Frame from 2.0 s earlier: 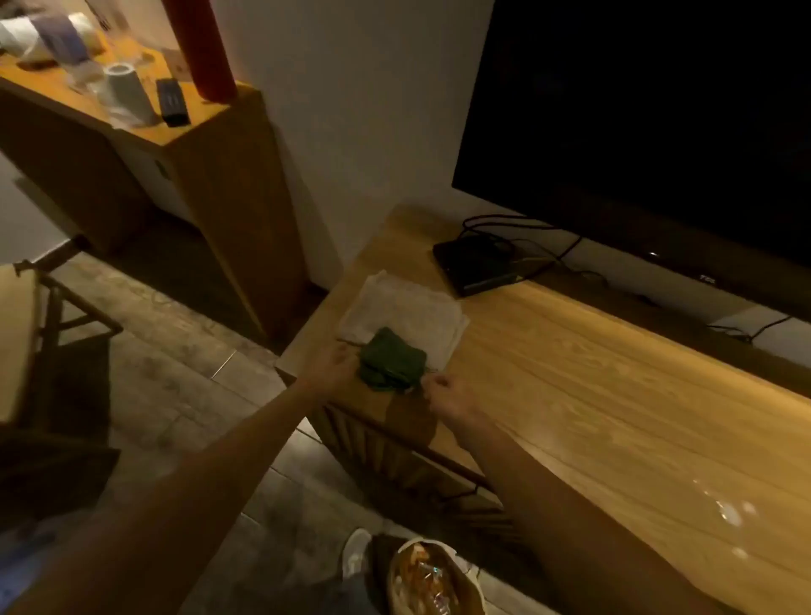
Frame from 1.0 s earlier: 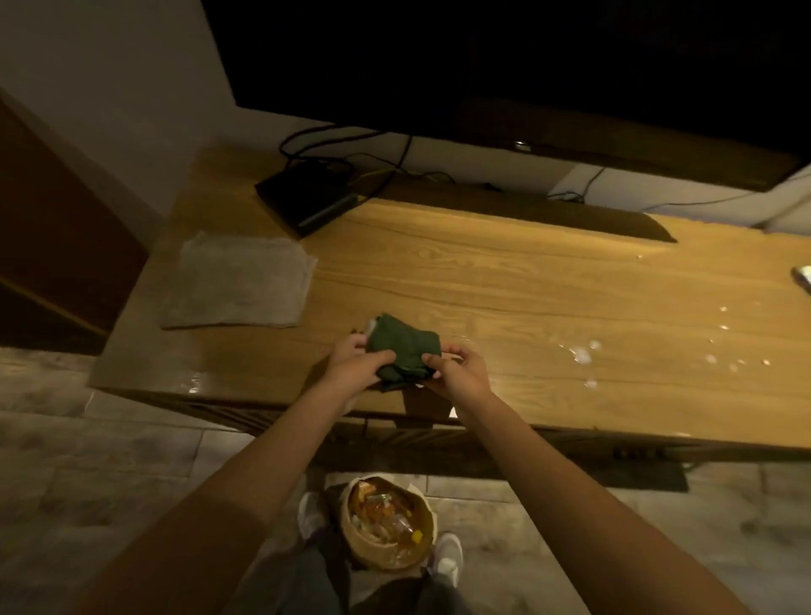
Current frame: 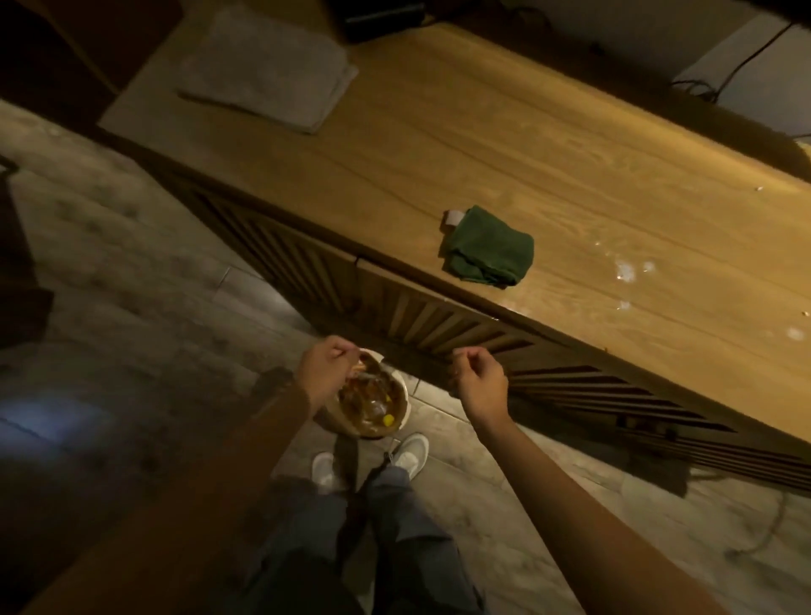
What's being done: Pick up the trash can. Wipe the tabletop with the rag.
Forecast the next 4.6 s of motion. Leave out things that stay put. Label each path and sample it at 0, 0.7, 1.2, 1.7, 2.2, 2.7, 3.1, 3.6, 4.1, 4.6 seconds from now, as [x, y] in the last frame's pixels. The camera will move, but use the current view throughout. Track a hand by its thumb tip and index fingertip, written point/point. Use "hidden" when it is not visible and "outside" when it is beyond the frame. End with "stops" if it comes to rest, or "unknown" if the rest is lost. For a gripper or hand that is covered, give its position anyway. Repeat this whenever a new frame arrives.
green rag: [488, 249] [488, 249] [488, 249] [488, 249] [488, 249] [464, 245] [459, 250] [611, 125] [631, 160] [571, 324]
white trash can with litter: [369, 397] [369, 397] [367, 403] [401, 445] [433, 412] [411, 390] [406, 384] [452, 382] [493, 398] [523, 411]
left hand: [354, 354]/[357, 355] [345, 417]/[339, 416] [361, 418]/[355, 432] [390, 470]/[365, 480] [430, 455]/[415, 451] [402, 416]/[396, 432] [398, 407]/[381, 423] [452, 409]/[445, 429] [484, 428]/[483, 453] [527, 446]/[512, 462]
right hand: [461, 352]/[453, 357] [399, 420]/[401, 420] [420, 418]/[418, 421] [476, 407]/[473, 412] [571, 320]/[560, 307] [470, 258]/[466, 219] [470, 263]/[457, 226] [628, 125]/[632, 98] [652, 167]/[649, 137] [600, 346]/[583, 304]

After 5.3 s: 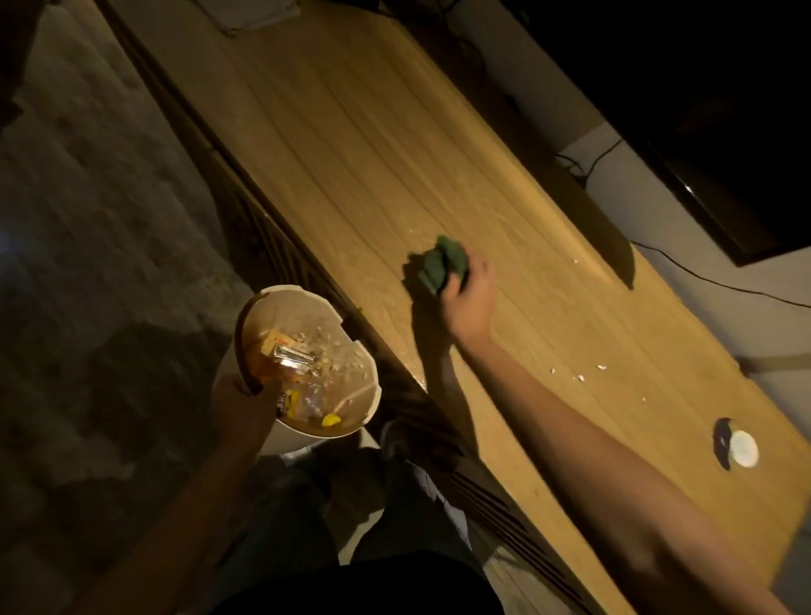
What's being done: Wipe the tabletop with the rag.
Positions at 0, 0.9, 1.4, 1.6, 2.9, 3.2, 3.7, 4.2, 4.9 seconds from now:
green rag: [442, 265] [569, 253] [401, 327] [354, 364] [363, 302] [356, 384] [625, 282] [613, 353] [425, 431]
white trash can with litter: [307, 361] [326, 378] [328, 388] [320, 397] [322, 385] [328, 408] [377, 443] [384, 453] [384, 469]
left hand: [281, 380]/[263, 384] [301, 396]/[287, 416] [306, 412]/[287, 428] [312, 414]/[293, 426] [302, 404]/[274, 411] [318, 429]/[296, 429] [353, 463]/[337, 485] [360, 481]/[347, 497] [369, 490]/[352, 508]
right hand: [455, 277]/[462, 248] [576, 266]/[583, 243] [404, 349]/[404, 309] [365, 392]/[356, 346] [373, 320]/[363, 286] [369, 395]/[356, 365] [634, 289]/[639, 272] [619, 370]/[628, 343] [435, 450]/[429, 412]

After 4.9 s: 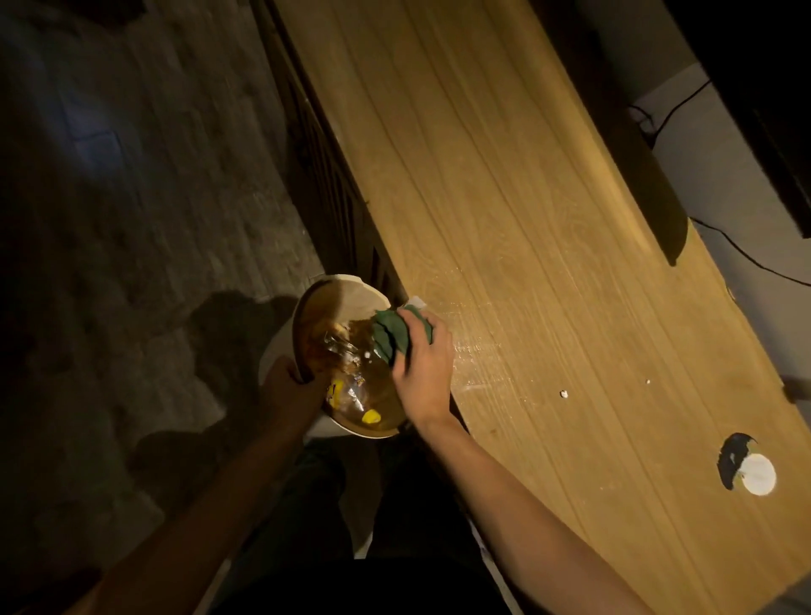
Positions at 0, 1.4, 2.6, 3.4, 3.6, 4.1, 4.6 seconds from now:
green rag: [395, 332] [368, 351] [641, 365] [448, 432] [561, 404] [669, 386] [475, 483]
white trash can with litter: [348, 359] [327, 349] [384, 412] [379, 440] [387, 443] [396, 452] [405, 502]
left hand: [329, 374]/[306, 381] [315, 370]/[301, 371] [354, 429]/[334, 442] [354, 453]/[331, 461] [363, 457]/[335, 462] [366, 472]/[346, 477] [377, 512]/[358, 523]
right hand: [400, 352]/[402, 311] [369, 374]/[370, 332] [636, 382]/[658, 355] [455, 447]/[462, 407] [571, 422]/[586, 388] [672, 406]/[692, 377] [472, 508]/[481, 462]

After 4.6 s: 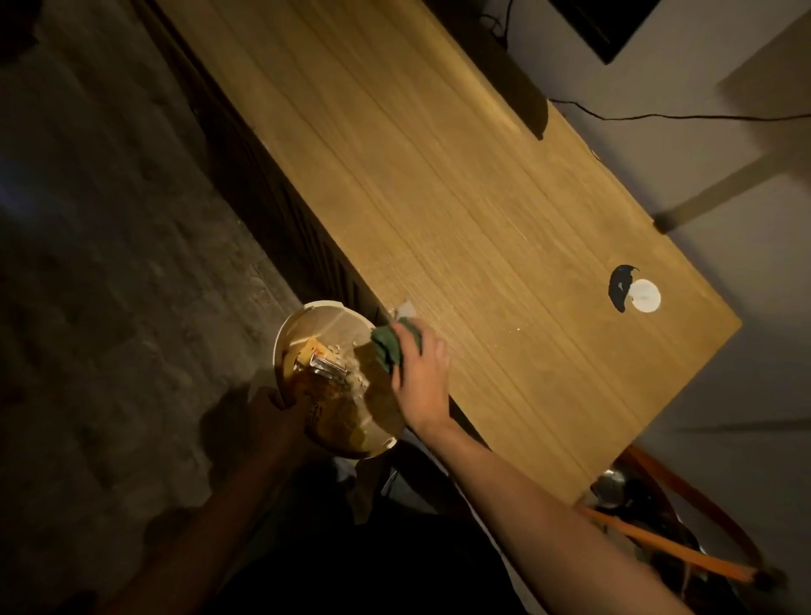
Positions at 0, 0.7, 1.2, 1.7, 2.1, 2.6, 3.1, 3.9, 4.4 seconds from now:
green rag: [393, 344] [607, 239] [544, 283] [401, 413] [597, 301] [630, 308] [466, 416] [663, 309] [640, 362]
white trash can with litter: [337, 379] [364, 390] [370, 399] [366, 426] [396, 440] [404, 452] [409, 467] [434, 488] [443, 502]
left hand: [311, 391]/[295, 405] [346, 403]/[325, 425] [350, 422]/[335, 438] [360, 449]/[337, 449] [378, 465]/[356, 471] [385, 487]/[366, 495] [395, 497]/[369, 498] [413, 515]/[389, 529] [425, 528]/[407, 544]
right hand: [394, 365]/[395, 324] [618, 247]/[627, 223] [552, 303]/[551, 265] [398, 433]/[396, 392] [614, 317]/[617, 287] [635, 325]/[646, 301] [473, 435]/[472, 394] [679, 321]/[682, 294] [649, 386]/[651, 348]

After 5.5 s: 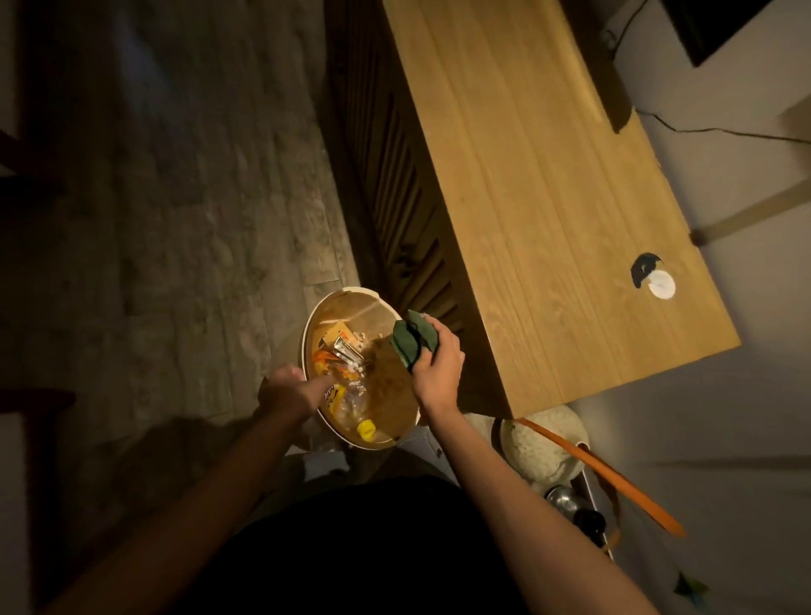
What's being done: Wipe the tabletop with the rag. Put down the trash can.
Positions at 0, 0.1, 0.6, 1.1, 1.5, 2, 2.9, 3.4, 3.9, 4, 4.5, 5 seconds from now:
green rag: [413, 339] [408, 327] [380, 245] [372, 173] [342, 117] [308, 86] [315, 142] [285, 74] outside outside outside outside
white trash can with litter: [359, 368] [347, 355] [329, 287] [323, 225] [305, 178] [282, 142] [300, 181] stops
left hand: [339, 372]/[311, 383] [326, 360]/[297, 373] [302, 282]/[284, 284] [296, 200]/[284, 208] [267, 142]/[253, 156] [245, 100]/[236, 108] [269, 154]/[264, 155] [279, 64]/[280, 63] outside outside outside outside
right hand: [425, 349]/[424, 319] [419, 336]/[420, 311] [386, 245]/[388, 234] [376, 161]/[374, 159] [340, 104]/[339, 105] [303, 78]/[314, 76] [310, 140]/[324, 127] [274, 80]/[288, 57] outside outside outside outside

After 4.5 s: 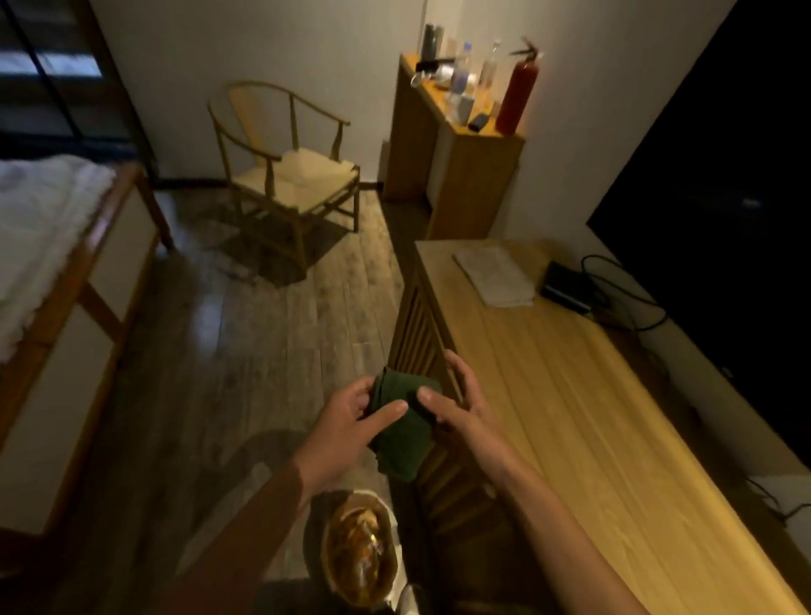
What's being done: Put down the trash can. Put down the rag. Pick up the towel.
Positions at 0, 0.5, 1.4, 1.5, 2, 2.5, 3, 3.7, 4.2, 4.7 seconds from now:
green rag: [404, 420] [420, 350] [468, 296] [464, 293] [454, 276] stops
folded grey towel: [494, 275] [494, 275] [494, 275] [494, 275] [494, 275] [497, 272] [510, 264] [582, 320] [506, 378] [509, 384]
left hand: [402, 403]/[401, 382] [422, 369]/[429, 316] [464, 284]/[459, 285] [458, 283]/[454, 285] [449, 264]/[446, 268] [461, 257]/[468, 255] [478, 248]/[484, 241] [550, 282]/[556, 282] [458, 352]/[462, 352] [511, 368]/[529, 360]
right hand: [418, 400]/[435, 357] [425, 360]/[433, 317] [487, 299]/[490, 296] [482, 296]/[488, 295] [466, 286]/[474, 284] [483, 293]/[489, 290] [516, 278]/[519, 280] [605, 348]/[608, 346] [487, 420]/[493, 419] [512, 377]/[535, 370]

